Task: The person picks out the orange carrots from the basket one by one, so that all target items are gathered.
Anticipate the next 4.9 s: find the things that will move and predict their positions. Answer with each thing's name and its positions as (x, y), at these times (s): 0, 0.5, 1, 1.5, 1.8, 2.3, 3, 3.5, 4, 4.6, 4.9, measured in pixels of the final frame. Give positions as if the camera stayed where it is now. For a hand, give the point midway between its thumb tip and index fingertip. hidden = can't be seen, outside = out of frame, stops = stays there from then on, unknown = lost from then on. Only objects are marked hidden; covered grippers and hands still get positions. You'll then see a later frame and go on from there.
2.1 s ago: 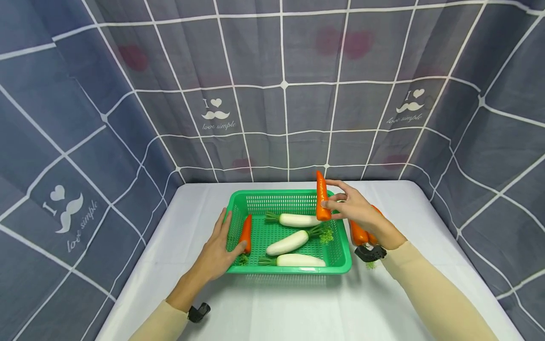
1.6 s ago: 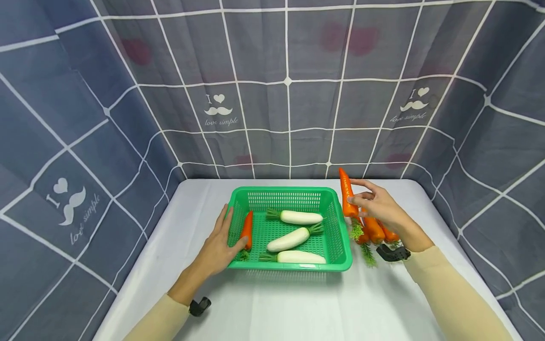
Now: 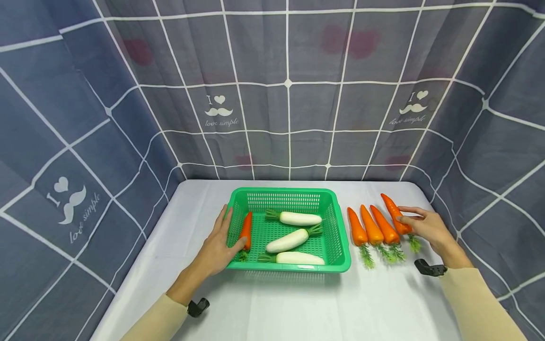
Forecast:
left hand: (235, 224) (235, 223) (235, 223) (235, 223) (235, 224) (235, 224) (236, 225) (235, 231) (233, 236) stops
right hand: (400, 214) (404, 220) (406, 223) (403, 223) (402, 223) (403, 218) (357, 199) (307, 199) (270, 210) (245, 226) (239, 229)

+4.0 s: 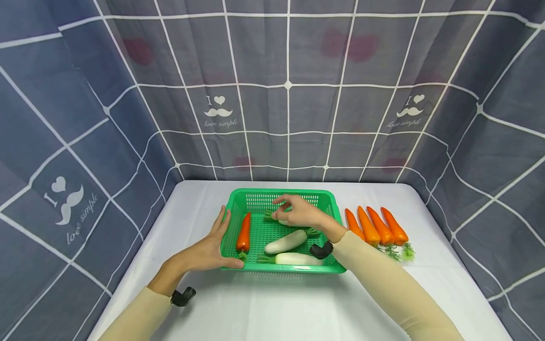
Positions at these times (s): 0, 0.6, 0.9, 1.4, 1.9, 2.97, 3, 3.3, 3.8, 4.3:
orange carrot with green leaves: (244, 234) (244, 234) (243, 235) (243, 235) (241, 233) (247, 223) (247, 223) (249, 221) (256, 218) (269, 215)
right hand: (270, 211) (244, 227) (238, 230) (238, 231) (236, 230) (238, 218) (239, 217) (238, 216) (246, 212) (260, 208)

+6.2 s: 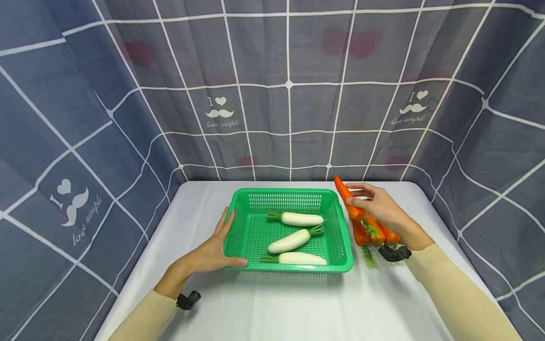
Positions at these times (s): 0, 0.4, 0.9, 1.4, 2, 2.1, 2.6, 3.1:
orange carrot with green leaves: (349, 199) (367, 198) (390, 203) (404, 208) (411, 215) (411, 216) (413, 221) (412, 223)
right hand: (345, 194) (365, 193) (389, 198) (404, 204) (412, 212) (413, 213) (416, 219) (416, 220)

